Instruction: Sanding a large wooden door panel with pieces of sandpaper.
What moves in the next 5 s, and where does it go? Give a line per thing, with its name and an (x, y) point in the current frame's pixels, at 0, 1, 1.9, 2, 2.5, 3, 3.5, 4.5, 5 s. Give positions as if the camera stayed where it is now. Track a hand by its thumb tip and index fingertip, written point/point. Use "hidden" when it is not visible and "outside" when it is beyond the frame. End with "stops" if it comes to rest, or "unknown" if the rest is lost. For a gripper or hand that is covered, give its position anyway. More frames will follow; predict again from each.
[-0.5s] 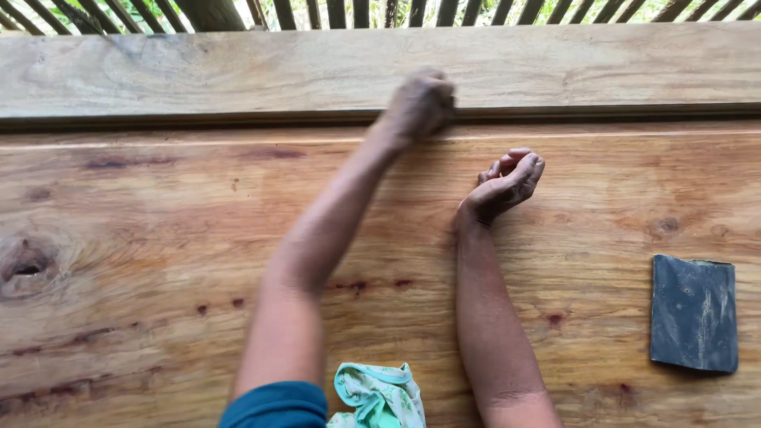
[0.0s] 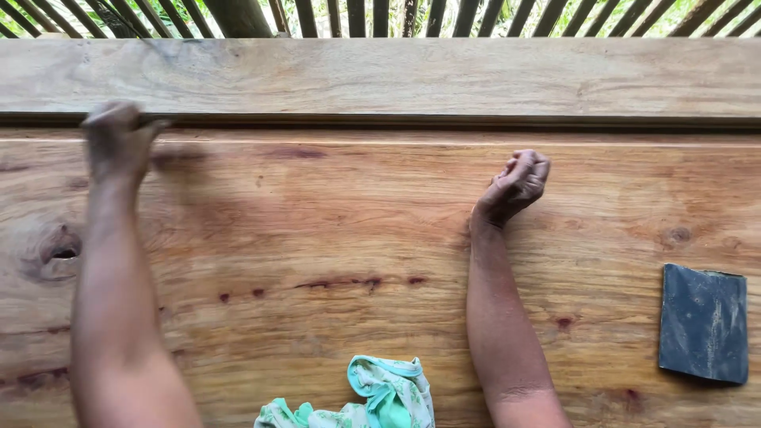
small folded sandpaper piece: hidden (179, 186) (294, 125) (320, 126) (625, 129) (565, 129) (456, 134) (218, 136) (52, 162)
left hand: (173, 122)/(156, 128) (177, 188)/(173, 179) (289, 136)/(287, 127) (312, 131)/(315, 120) (605, 133)/(607, 127) (560, 137)/(564, 134) (455, 144)/(457, 140) (219, 141)/(227, 130) (65, 163)/(73, 149)
right hand: (529, 152)/(519, 154) (583, 141)/(606, 126) (646, 150)/(674, 134) (640, 148)/(671, 135) (654, 152)/(684, 141) (685, 151)/(726, 136) (712, 163)/(742, 145) (693, 170)/(724, 160) (690, 175)/(729, 163)

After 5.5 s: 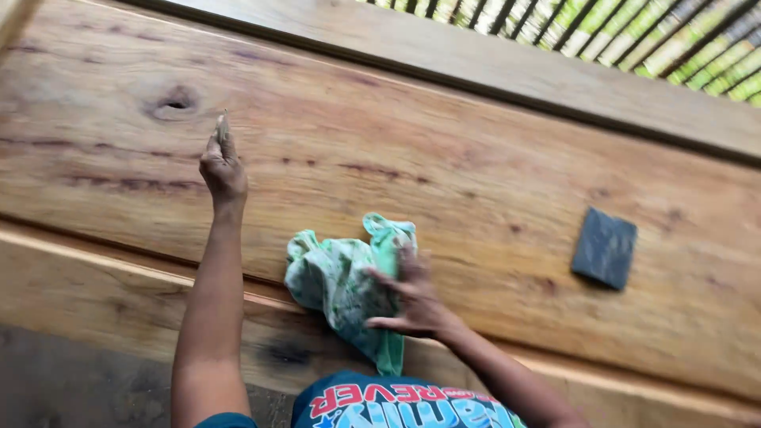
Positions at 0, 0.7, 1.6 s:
small folded sandpaper piece: (222, 131) (256, 180) (265, 181)
green patterned cloth: (351, 283) (645, 57) (248, 73)
left hand: (237, 134)/(236, 132) (256, 194)/(253, 173) (264, 191)/(264, 178)
right hand: (367, 317)/(370, 268) (714, 85)/(721, 66) (289, 45)/(286, 47)

